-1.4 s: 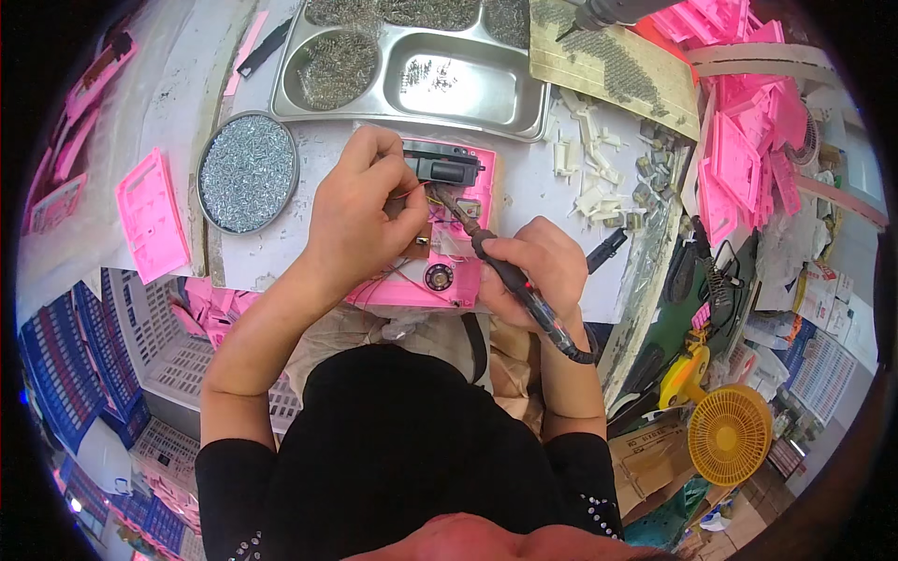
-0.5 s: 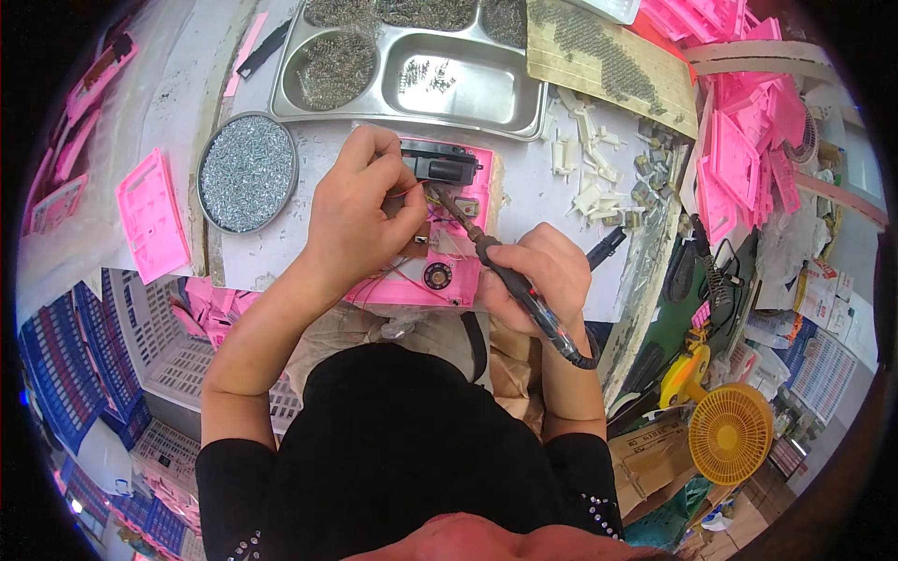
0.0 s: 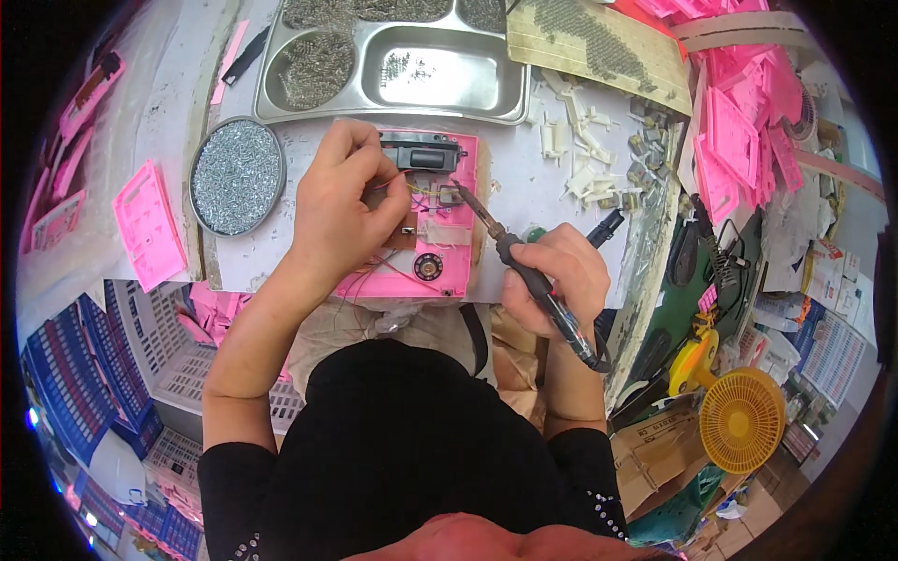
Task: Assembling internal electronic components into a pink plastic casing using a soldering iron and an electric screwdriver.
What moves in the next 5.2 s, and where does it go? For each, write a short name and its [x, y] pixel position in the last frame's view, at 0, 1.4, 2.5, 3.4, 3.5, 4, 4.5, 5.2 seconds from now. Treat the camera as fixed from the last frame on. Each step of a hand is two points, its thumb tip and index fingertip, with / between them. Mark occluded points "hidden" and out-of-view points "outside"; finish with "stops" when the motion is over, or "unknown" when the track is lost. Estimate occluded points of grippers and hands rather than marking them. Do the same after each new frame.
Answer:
soldering iron: [533, 278] [511, 277] [560, 277] [446, 273] [483, 275] [544, 301] [534, 299] [543, 300]
left hand: [398, 180]/[387, 175] [414, 232]/[423, 220] [427, 226]/[428, 216] [413, 248]/[413, 236] [412, 251]/[413, 238] stops
right hand: [511, 264]/[520, 248] [478, 281]/[501, 243] [520, 290]/[564, 256] [427, 277]/[438, 240] [443, 280]/[469, 244] [516, 299]/[520, 281] [499, 296]/[500, 279] [513, 299]/[517, 281]

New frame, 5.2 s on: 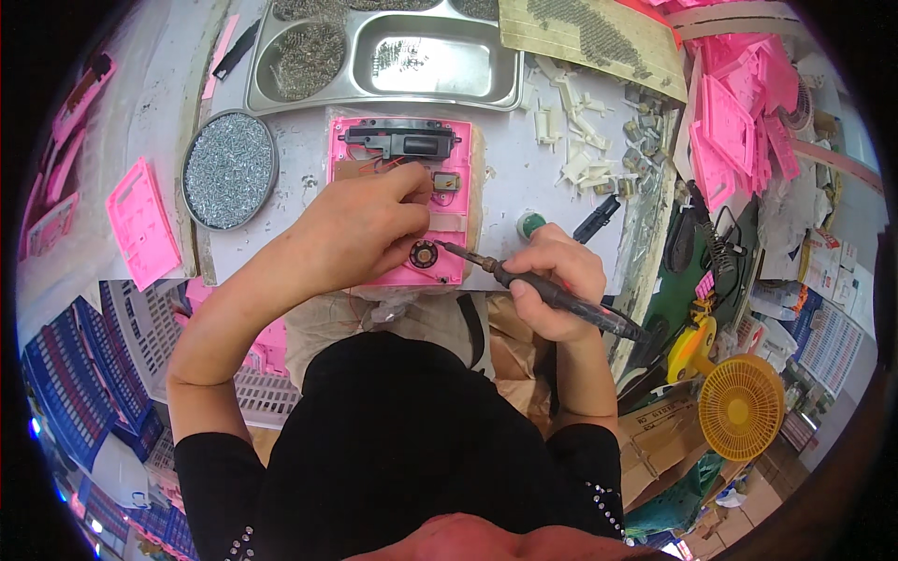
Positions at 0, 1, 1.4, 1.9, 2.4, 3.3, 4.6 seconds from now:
soldering iron: [540, 286] [530, 288] [534, 294] [552, 294] [563, 299] [727, 294] [726, 251]
right hand: [509, 286]/[513, 267] [496, 285]/[499, 268] [508, 291]/[511, 268] [518, 288]/[526, 268] [529, 287]/[536, 266] [721, 272]/[721, 272] [469, 187]/[468, 186]

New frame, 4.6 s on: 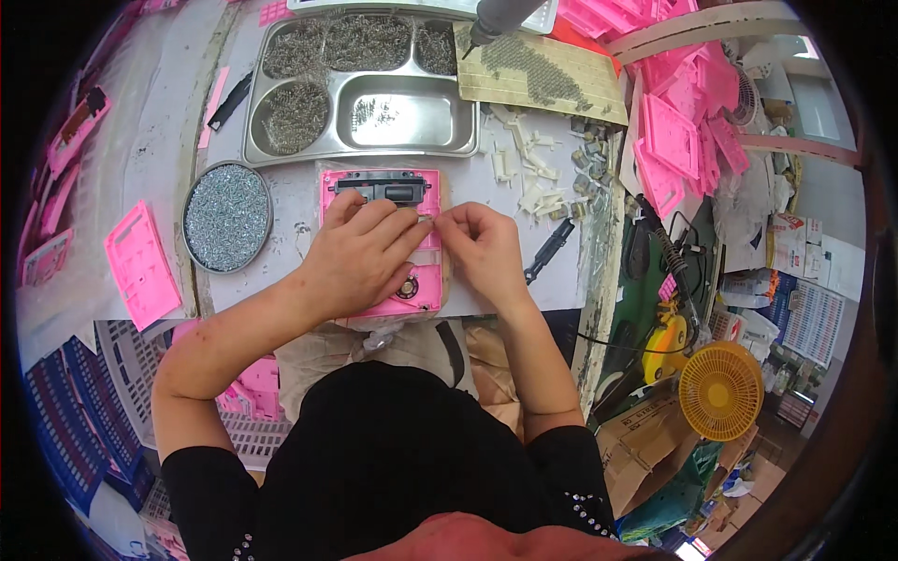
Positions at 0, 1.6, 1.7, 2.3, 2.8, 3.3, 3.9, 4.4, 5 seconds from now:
pink plastic back cover: [671, 136] [671, 136] [671, 136] [669, 126] [688, 190] [448, 156] [390, 235] [386, 237] [382, 238]
left hand: [400, 266]/[422, 225] [380, 261]/[392, 230] [381, 260]/[391, 230] [369, 273]/[396, 234] [373, 277]/[400, 239] [352, 184]/[348, 130] [346, 265]/[328, 192] [341, 273]/[323, 212] [337, 279]/[326, 233]
right hand: [440, 225]/[439, 225] [427, 219]/[433, 218] [427, 218]/[433, 216] [657, 128]/[664, 130] [710, 248]/[712, 230] [456, 243]/[469, 167] [422, 288]/[446, 229] [420, 287]/[422, 230] [419, 272]/[410, 235]

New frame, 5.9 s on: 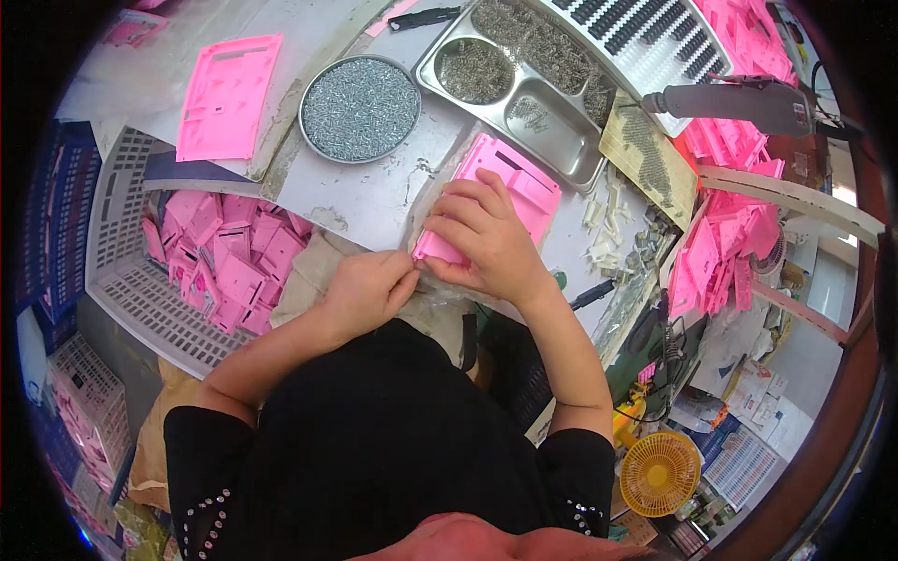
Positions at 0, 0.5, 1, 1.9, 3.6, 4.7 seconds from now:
gray electric screwdriver: [730, 105] [730, 105] [730, 105] [730, 105] [689, 104] [752, 137]
left hand: [413, 273]/[405, 273] [450, 207]/[455, 182] [425, 175]/[429, 156] [442, 232]/[473, 212] [373, 109]/[359, 110] [441, 155]/[434, 151]
right hand: [433, 261]/[433, 226] [433, 252]/[466, 168] [430, 261]/[452, 172] [505, 257]/[531, 231] [697, 79]/[714, 60] [485, 98]/[491, 100]

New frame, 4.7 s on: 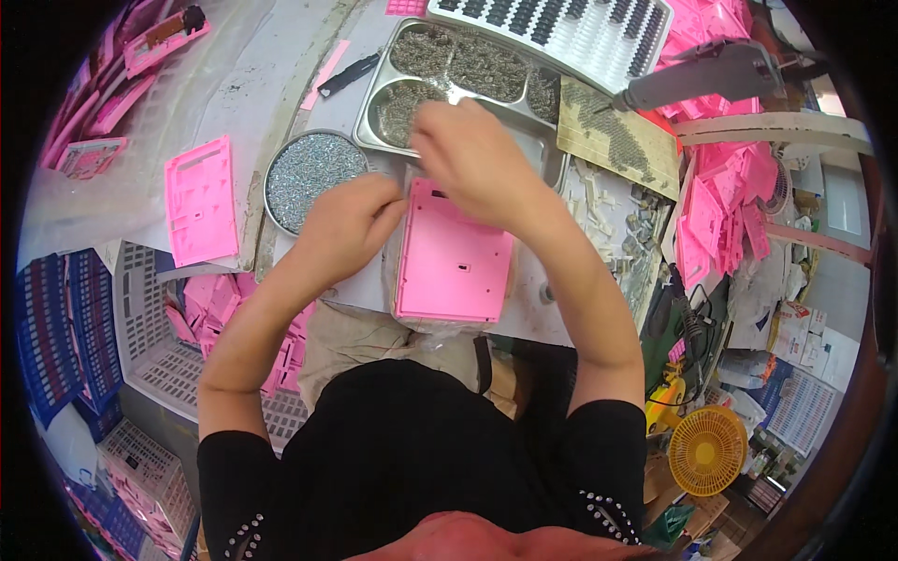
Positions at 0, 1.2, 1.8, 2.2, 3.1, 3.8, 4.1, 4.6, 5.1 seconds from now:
gray electric screwdriver: [699, 80] [699, 80] [699, 80] [699, 80] [699, 80] [699, 80] [699, 80] [640, 100] [625, 221]
left hand: [396, 207]/[389, 204] [343, 183]/[318, 189] [475, 313]/[470, 316] [476, 298]/[466, 294] [471, 258]/[476, 249] [319, 188]/[314, 182] [315, 184]/[312, 178] [388, 246]/[386, 245] [462, 289]/[454, 286]
right hand: [414, 143]/[423, 141] [522, 209]/[522, 203] [479, 310]/[491, 303] [499, 311]/[515, 310] [524, 281]/[535, 277] [548, 254]/[555, 250] [501, 239]/[503, 228] [561, 108]/[561, 60] [525, 220]/[540, 195]

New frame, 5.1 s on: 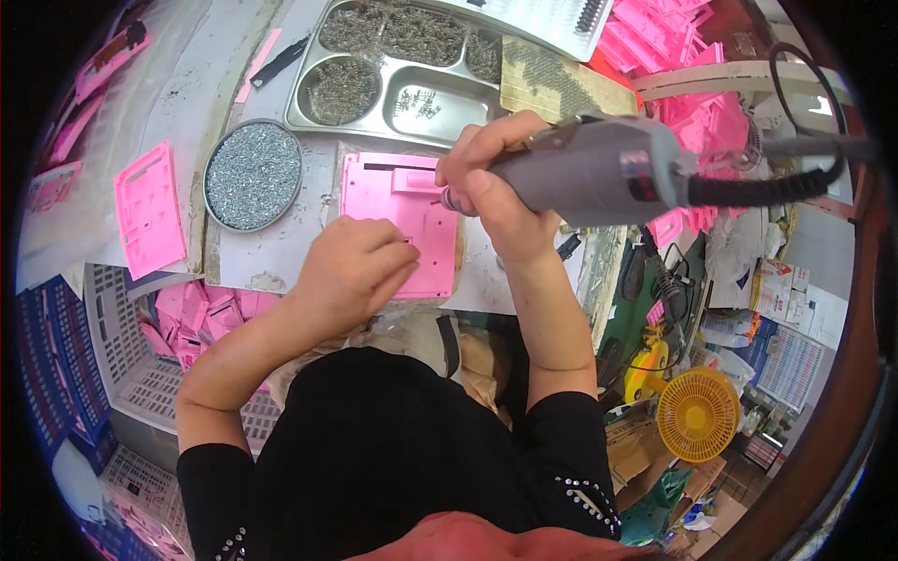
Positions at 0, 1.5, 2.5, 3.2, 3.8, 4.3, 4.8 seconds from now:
gray electric screwdriver: [575, 173] [641, 259] [644, 324] [647, 339] [543, 371] [601, 328] [634, 348]
left hand: [409, 265]/[400, 262] [426, 236]/[428, 226] [403, 285]/[409, 276] [422, 298]/[420, 292] [415, 281]/[395, 268] [394, 278]/[370, 270] [430, 311]/[434, 299]
right hand: [458, 180]/[473, 151] [562, 256]/[576, 218] [573, 338]/[583, 275] [583, 364]/[583, 307] [455, 341]/[477, 328] [520, 332]/[529, 291] [570, 380]/[564, 321]

